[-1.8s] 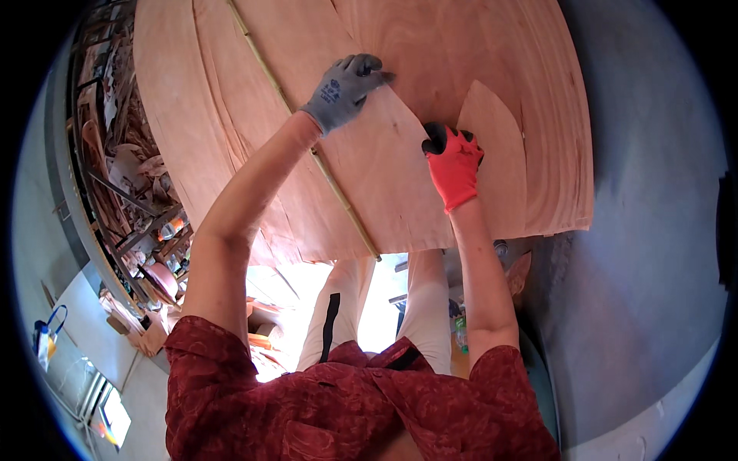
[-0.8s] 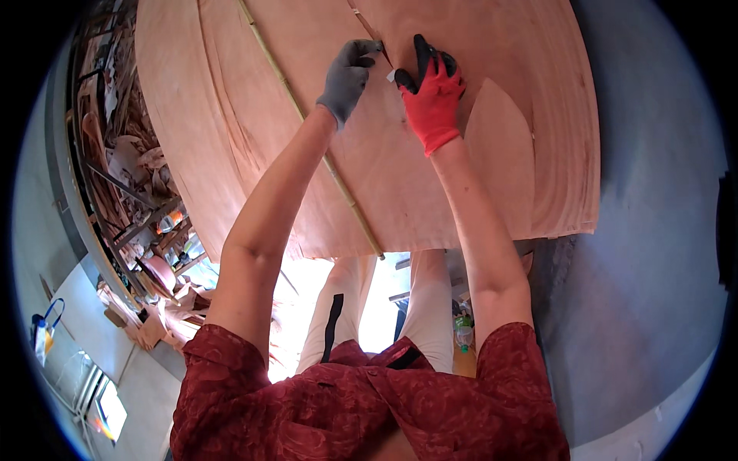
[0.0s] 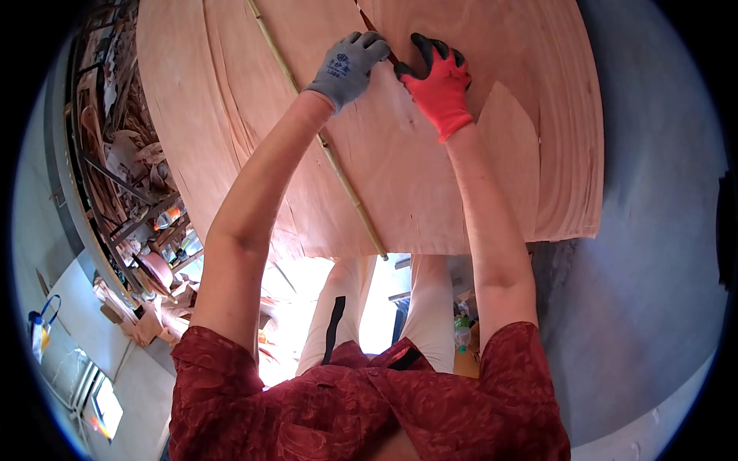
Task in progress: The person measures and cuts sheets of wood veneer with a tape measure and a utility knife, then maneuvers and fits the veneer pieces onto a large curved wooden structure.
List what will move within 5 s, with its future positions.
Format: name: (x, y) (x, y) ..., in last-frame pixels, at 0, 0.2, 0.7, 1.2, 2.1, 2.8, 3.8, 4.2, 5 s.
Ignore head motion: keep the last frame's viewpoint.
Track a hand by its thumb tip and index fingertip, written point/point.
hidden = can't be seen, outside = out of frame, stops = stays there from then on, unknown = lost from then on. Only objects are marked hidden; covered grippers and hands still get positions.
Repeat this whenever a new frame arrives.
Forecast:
left hand: (361, 61)/(384, 52) (360, 60)/(383, 51) (369, 60)/(388, 52) (374, 64)/(395, 51) (392, 38)/(375, 8) (371, 216)/(369, 188) (299, 227)/(284, 206) (265, 142)/(243, 129) (247, 126)/(258, 125)
right hand: (404, 68)/(421, 35) (410, 70)/(417, 42) (402, 45)/(386, 25) (396, 41)/(384, 26) (560, 164)/(578, 146) (471, 189)/(486, 160) (383, 222)/(397, 199) (383, 225)/(402, 201) (266, 107)/(238, 103)

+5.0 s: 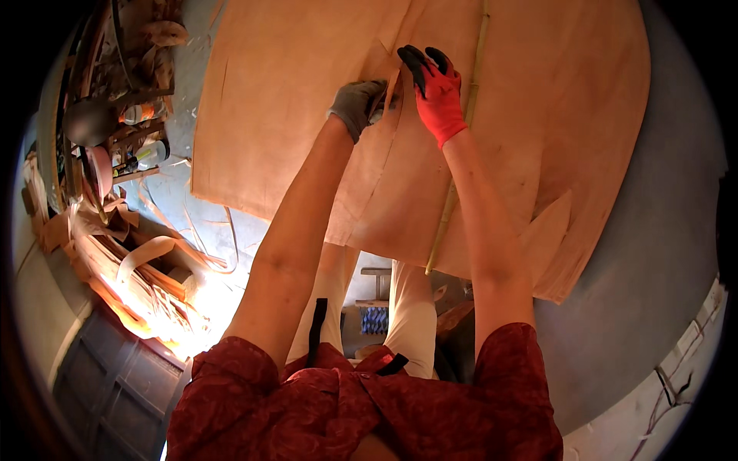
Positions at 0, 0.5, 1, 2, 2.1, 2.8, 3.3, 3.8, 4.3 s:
long thin bamboo pole: (475, 86) (475, 86) (475, 86) (479, 61) (485, 66) (499, 13) hidden hidden hidden
small narrow veneer sliver: (392, 88) (385, 101) (361, 118) hidden hidden hidden hidden hidden hidden
left hand: (383, 80)/(389, 86) (391, 83)/(394, 91) (369, 121)/(365, 129) (268, 280)/(255, 265) (269, 268)/(256, 252) (292, 145)/(274, 130) (237, 275)/(239, 274) (276, 344)/(275, 341) (202, 336)/(200, 326)
right hand: (422, 82)/(408, 56) (412, 83)/(391, 61) (406, 80)/(396, 68) (456, 164)/(486, 149) (457, 166)/(486, 152) (467, 175)/(476, 164) (545, 235)/(538, 231) (427, 245)/(419, 225) (90, 237)/(92, 224)

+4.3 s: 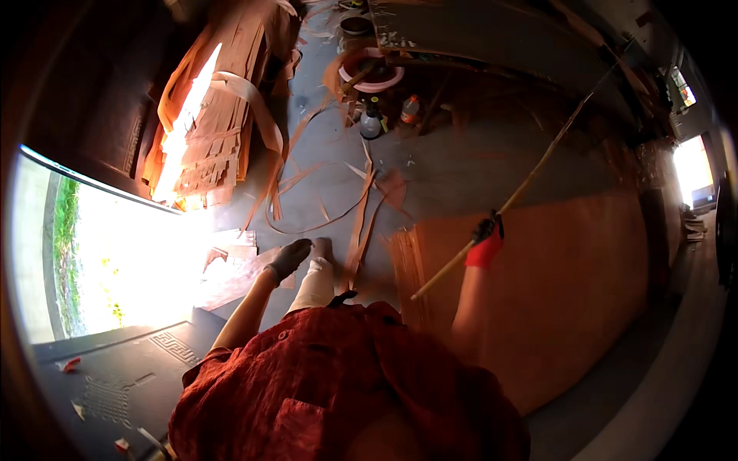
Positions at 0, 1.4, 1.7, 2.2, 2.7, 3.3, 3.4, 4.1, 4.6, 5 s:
long thin bamboo pole: (542, 161) (381, 10) stops
straw hand broom: (357, 78) (351, 71) (362, 84) (367, 75) (353, 75) (363, 95) (381, 113) (595, 258) (497, 320) (562, 292)
tapered veneer offcut: (333, 76) (333, 76) (333, 76) (346, 76) (252, 114) hidden hidden hidden hidden hidden
left hand: (306, 251)/(308, 243) (325, 50)/(331, 55) (328, 69)/(327, 67) (332, 79)/(330, 77) (237, 113)/(237, 115) (269, 87)/(272, 87) (274, 86)/(276, 88) (316, 97)/(317, 100) stops
right hand: (495, 214)/(490, 207) (345, 77)/(355, 74) (341, 90)/(350, 93) (358, 99)/(370, 97) (364, 95)/(372, 90) (332, 130)/(344, 136) (327, 150)/(343, 156) (520, 290)/(520, 301) (417, 322)/(415, 333) (475, 290)/(472, 301)

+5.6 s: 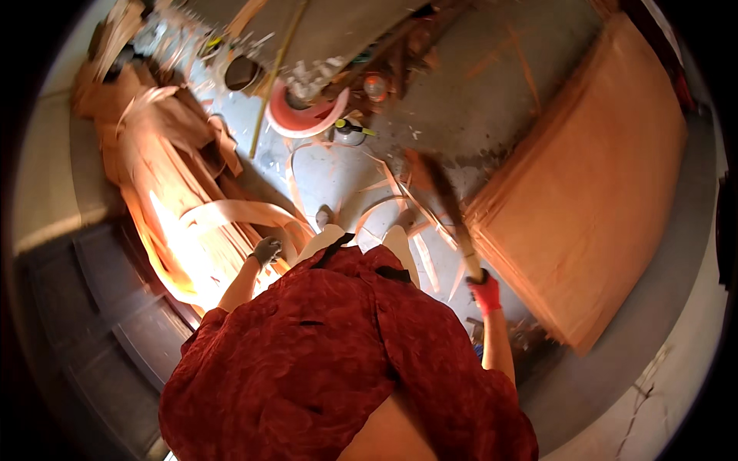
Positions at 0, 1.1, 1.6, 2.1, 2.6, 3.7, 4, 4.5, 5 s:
long thin bamboo pole: (291, 35) outside outside outside outside outside outside outside outside
straw hand broom: (451, 213) (267, 105) (267, 105) (267, 105) (267, 105) (267, 105) (267, 105) (267, 105) hidden
veneer scrap with split end: (246, 15) (246, 15) outside outside outside (175, 71) (187, 87) hidden hidden
long jagged veneer scrap: outside outside outside outside outside (170, 46) (179, 69) hidden hidden
curved reddish veneer scrap: outside outside outside outside outside (161, 67) (172, 79) hidden hidden
left hand: (282, 244)/(283, 241) (223, 232)/(225, 229) (187, 188)/(191, 186) (176, 101)/(179, 99) (169, 49)/(175, 50) (169, 82)/(170, 81) (178, 82)/(178, 85) (176, 72)/(179, 76) (157, 92)/(154, 93)
right hand: (470, 279)/(476, 274) (278, 47)/(294, 29) (281, 2)/outside (287, 2)/outside outside (264, 17)/(276, 5) (328, 127)/(353, 128) (248, 39)/(250, 44) outside/(198, 0)

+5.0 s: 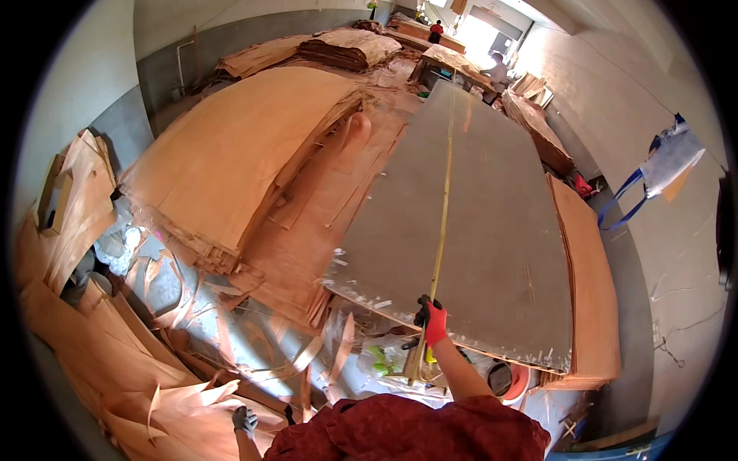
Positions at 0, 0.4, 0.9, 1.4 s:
long thin bamboo pole: (446, 196) (396, 183) (302, 160) (243, 144)
left hand: (244, 406)/(242, 408) (216, 400)/(219, 399) (152, 352)/(154, 352) (121, 236)/(122, 238)
right hand: (424, 298)/(420, 302) (350, 240)/(348, 244) (254, 190)/(253, 194) (188, 156)/(188, 160)

